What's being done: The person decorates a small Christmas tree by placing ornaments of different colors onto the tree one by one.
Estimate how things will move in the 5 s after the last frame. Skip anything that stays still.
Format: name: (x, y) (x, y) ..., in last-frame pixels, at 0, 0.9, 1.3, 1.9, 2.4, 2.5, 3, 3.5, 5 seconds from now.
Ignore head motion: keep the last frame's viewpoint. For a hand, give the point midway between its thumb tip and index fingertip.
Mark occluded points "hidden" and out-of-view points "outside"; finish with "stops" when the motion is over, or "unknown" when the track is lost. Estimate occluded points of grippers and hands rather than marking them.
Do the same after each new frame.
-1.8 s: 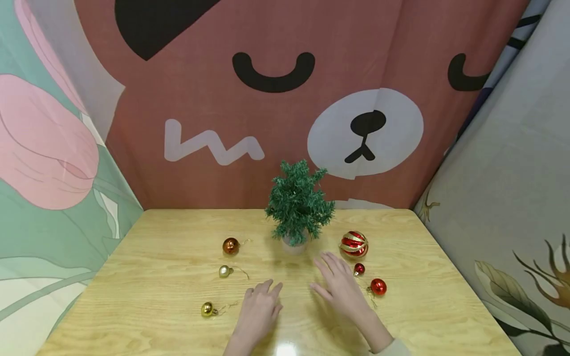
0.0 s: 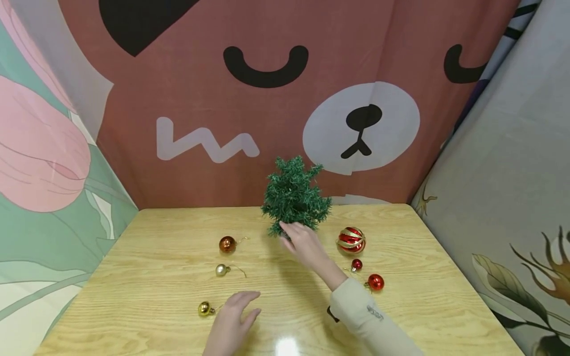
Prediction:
shiny gold ball ornament: (204, 309) (204, 309) (204, 309) (204, 309) (202, 308) (203, 308) (206, 306) (208, 301) (246, 264)
left hand: (262, 303) (205, 301) (204, 301) (206, 307) (208, 306) (208, 306) (209, 306) (210, 302) (250, 265)

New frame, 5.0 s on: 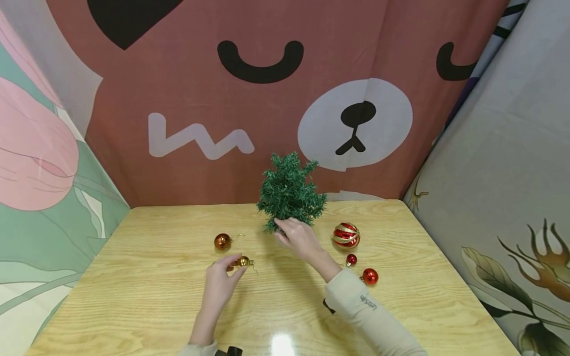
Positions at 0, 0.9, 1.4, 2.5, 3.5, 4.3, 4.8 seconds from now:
shiny gold ball ornament: (243, 261) (256, 239) (259, 231) (262, 226) (258, 235) stops
left hand: (246, 262) (259, 239) (262, 230) (265, 226) (261, 234) stops

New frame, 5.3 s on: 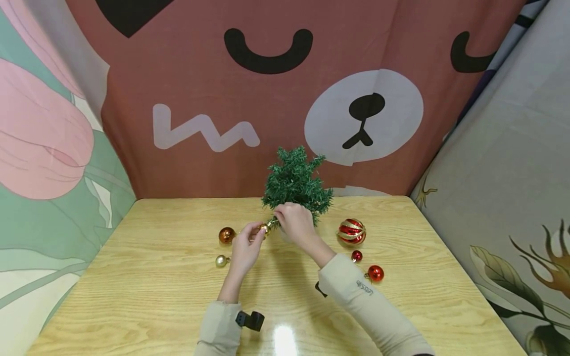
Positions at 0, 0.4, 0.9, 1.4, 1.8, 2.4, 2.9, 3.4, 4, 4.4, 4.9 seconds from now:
shiny gold ball ornament: (264, 229) (265, 232) (265, 232) (266, 233) (267, 236) (269, 235) stops
left hand: (267, 227) (267, 229) (268, 230) (268, 231) (270, 235) (270, 235) (270, 237) (269, 238) (266, 244) (263, 249) (260, 254)
right hand: (276, 213) (275, 213) (278, 214) (279, 218) (278, 219) (277, 220) (277, 219) (277, 215) (278, 211) (280, 208) (282, 203)

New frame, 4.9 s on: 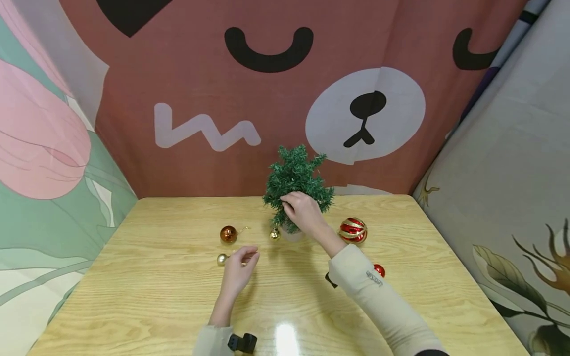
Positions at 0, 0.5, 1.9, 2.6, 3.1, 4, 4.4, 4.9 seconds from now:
left hand: (261, 253) (255, 253) (227, 254) (222, 256) stops

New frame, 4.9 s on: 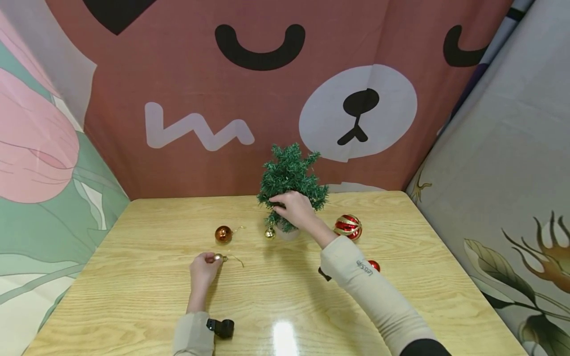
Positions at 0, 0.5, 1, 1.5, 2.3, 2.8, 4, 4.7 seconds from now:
matte pale gold ball ornament: (218, 258) (219, 252) (222, 243) (229, 232) (241, 217) (248, 212) (256, 205) (253, 205)
left hand: (219, 259) (221, 253) (224, 242) (231, 231) (243, 217) (249, 212) (258, 205) (254, 204)

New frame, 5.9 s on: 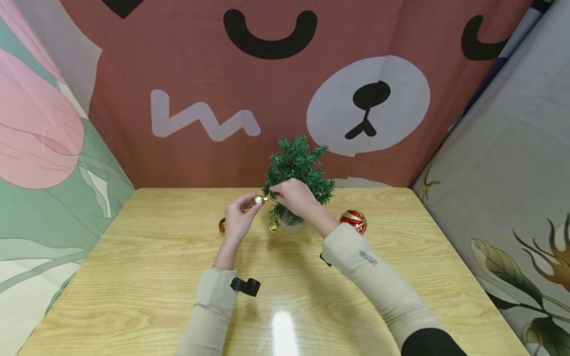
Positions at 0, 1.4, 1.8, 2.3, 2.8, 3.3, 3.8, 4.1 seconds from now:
matte pale gold ball ornament: (259, 200) (264, 204) (263, 207) (266, 210) stops
left hand: (261, 199) (265, 201) (266, 205) (268, 210) (269, 212) (268, 214) (267, 218) (265, 220)

